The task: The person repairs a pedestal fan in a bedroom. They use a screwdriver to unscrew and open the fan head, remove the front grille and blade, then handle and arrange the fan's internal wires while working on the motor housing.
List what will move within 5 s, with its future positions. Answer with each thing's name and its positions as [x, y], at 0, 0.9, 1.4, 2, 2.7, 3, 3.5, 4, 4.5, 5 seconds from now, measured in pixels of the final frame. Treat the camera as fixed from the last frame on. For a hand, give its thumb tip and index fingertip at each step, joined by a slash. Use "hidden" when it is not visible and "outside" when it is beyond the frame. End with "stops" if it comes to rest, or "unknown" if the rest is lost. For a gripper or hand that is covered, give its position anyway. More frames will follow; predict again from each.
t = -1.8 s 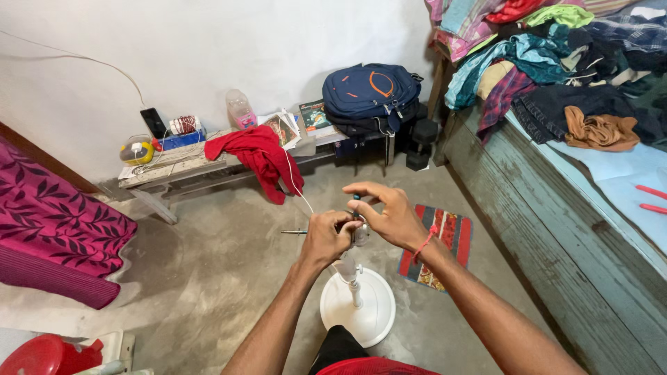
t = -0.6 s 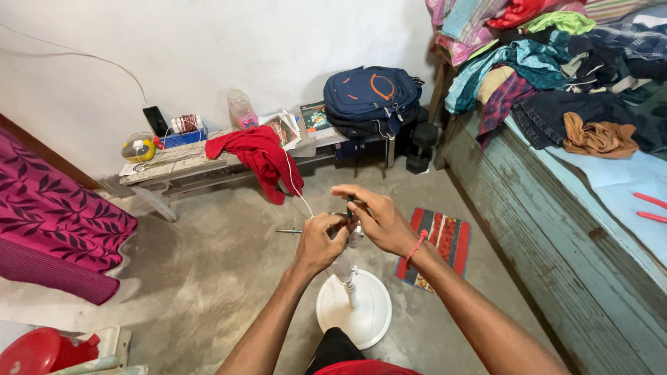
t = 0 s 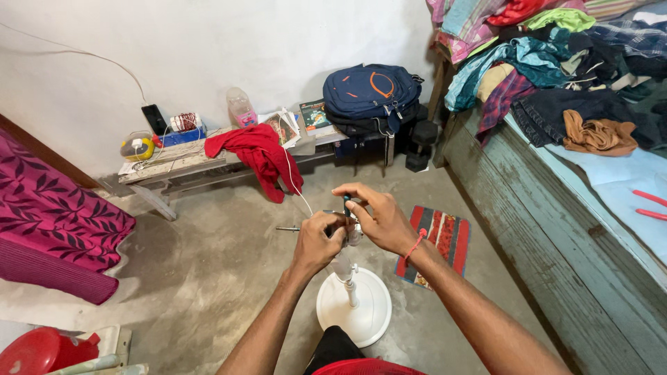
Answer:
teal-handled screwdriver: [347, 208] [350, 204] [356, 205] [354, 210] [350, 215] [351, 214] [348, 215] [366, 197] [464, 215] [512, 213]
small metal screw: hidden hidden hidden hidden hidden hidden hidden hidden [407, 201] [478, 198]
left hand: [346, 228]/[349, 220] [358, 229]/[347, 224] [359, 228]/[348, 225] [345, 245]/[345, 228] [347, 246]/[348, 235] [349, 245]/[348, 238] [347, 247]/[348, 239] [355, 234]/[352, 227] [400, 197]/[406, 200] [473, 198]/[475, 209]
right hand: [349, 205]/[338, 191] [347, 204]/[347, 188] [344, 206]/[342, 193] [346, 205]/[342, 190] [345, 204]/[343, 190] [346, 208]/[342, 192] [344, 212]/[341, 195] [372, 183]/[370, 163] [438, 212]/[440, 203] [488, 199]/[488, 197]

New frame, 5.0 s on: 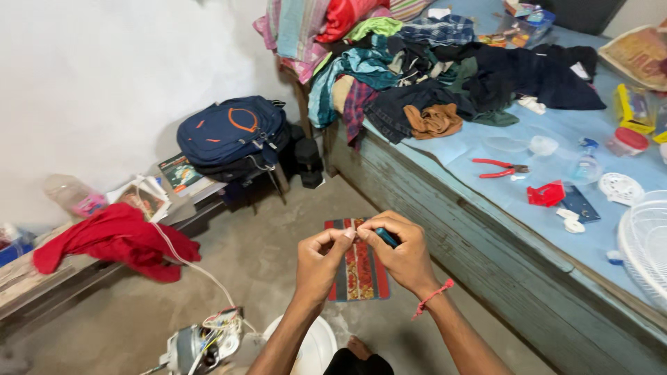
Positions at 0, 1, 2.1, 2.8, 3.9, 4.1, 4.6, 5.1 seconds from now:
teal-handled screwdriver: [387, 237] [581, 237] [455, 236] [299, 253] [278, 198] [370, 142] [239, 233] [290, 244]
left hand: [350, 232]/[357, 240] [373, 231]/[375, 228] [366, 354]/[359, 342] outside [142, 319]/[127, 299] outside [151, 293]/[140, 280] [224, 349]/[163, 328]
right hand: [362, 231]/[362, 227] [562, 199]/[567, 204] [447, 203]/[443, 214] [302, 225]/[300, 237] [270, 206]/[270, 199] [352, 138]/[361, 143] [226, 239]/[227, 233] [288, 227]/[288, 231]

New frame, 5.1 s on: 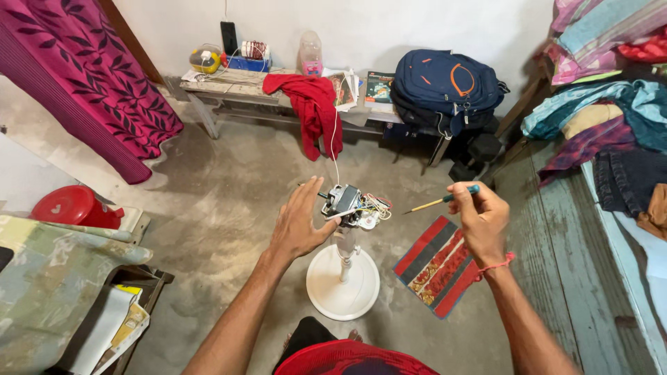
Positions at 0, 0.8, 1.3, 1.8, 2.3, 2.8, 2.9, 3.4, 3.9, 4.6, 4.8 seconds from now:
teal-handled screwdriver: [443, 200] [411, 213] [407, 212] [396, 199] [389, 188] [387, 190] [387, 189] [382, 192] [381, 190] [392, 189] [395, 191]
left hand: [337, 223]/[318, 176] [354, 223]/[342, 182] [354, 224]/[341, 182] [354, 224]/[340, 181] [388, 213]/[385, 200] [379, 210]/[383, 200] [377, 211]/[385, 204] [381, 208]/[383, 202] [375, 208]/[382, 200] [391, 205]/[385, 200] [393, 208]/[388, 202]
right hand: [455, 186]/[449, 189] [414, 205]/[416, 206] [409, 205]/[412, 206] [396, 191]/[398, 193] [383, 190]/[378, 186] [382, 191]/[387, 186] [383, 190]/[386, 186] [386, 188]/[378, 177] [380, 191]/[385, 182] [486, 171]/[507, 152] [508, 172]/[532, 159]

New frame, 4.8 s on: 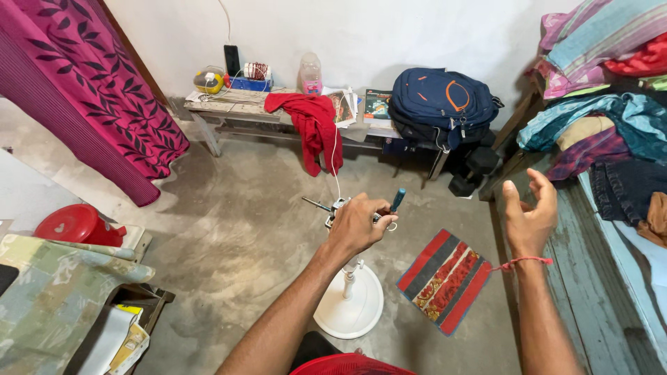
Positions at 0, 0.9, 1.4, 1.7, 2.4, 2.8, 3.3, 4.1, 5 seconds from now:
teal-handled screwdriver: [396, 203] [388, 204] [391, 205] [390, 200] [385, 202] [381, 202] [386, 200] [383, 202] [387, 209]
left hand: [395, 220]/[390, 214] [387, 222]/[382, 214] [385, 220]/[387, 215] [382, 213]/[386, 209] [385, 214]/[379, 211] [377, 218]/[373, 213] [382, 217]/[381, 210] [380, 217]/[378, 214] [378, 224]/[381, 218]
right hand: [507, 183]/[529, 170] [388, 213]/[401, 177] [392, 202]/[392, 196] [387, 201]/[389, 188] [383, 196]/[386, 186] [377, 206]/[383, 189] [392, 195]/[388, 180] [387, 196]/[379, 186] [382, 208]/[382, 195]

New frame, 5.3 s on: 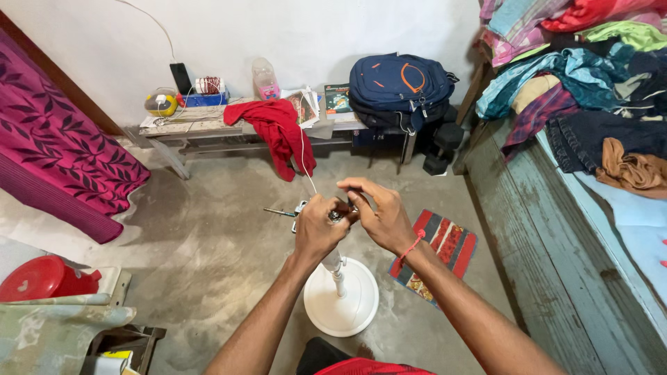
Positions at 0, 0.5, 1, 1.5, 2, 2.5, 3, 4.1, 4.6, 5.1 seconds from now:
teal-handled screwdriver: [350, 202] [353, 199] [350, 194] [347, 194] [351, 193] [345, 192] [345, 196] [393, 196] [396, 196] [392, 201]
left hand: [353, 216]/[345, 209] [348, 215]/[352, 212] [347, 214]/[348, 207] [347, 212]/[342, 202] [350, 214]/[347, 207] [346, 214]/[342, 207] [351, 215]/[341, 208] [346, 236]/[344, 229] stops
right hand: [352, 195]/[343, 184] [357, 193]/[345, 177] [355, 192]/[337, 173] [348, 192]/[335, 174] [351, 191]/[341, 174] [342, 194]/[338, 175] [345, 191]/[339, 181] [398, 177]/[402, 159] [401, 177]/[406, 161] [396, 183]/[399, 167]

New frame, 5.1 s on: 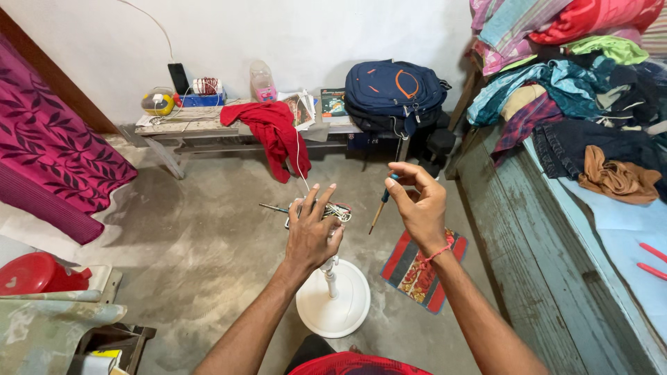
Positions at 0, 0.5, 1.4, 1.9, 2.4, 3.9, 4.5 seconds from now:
teal-handled screwdriver: [384, 200] [390, 199] [412, 194] [438, 251] [490, 293] outside outside
small metal screw: hidden hidden [357, 218] [372, 269] [410, 300] outside outside
left hand: [340, 231]/[337, 228] [341, 228]/[336, 224] [356, 227]/[350, 219] [371, 273]/[366, 263] [408, 307]/[405, 291] outside outside
right hand: [387, 182]/[391, 167] [395, 182]/[396, 170] [449, 170]/[447, 166] [482, 232]/[482, 222] [549, 282]/[551, 267] outside outside

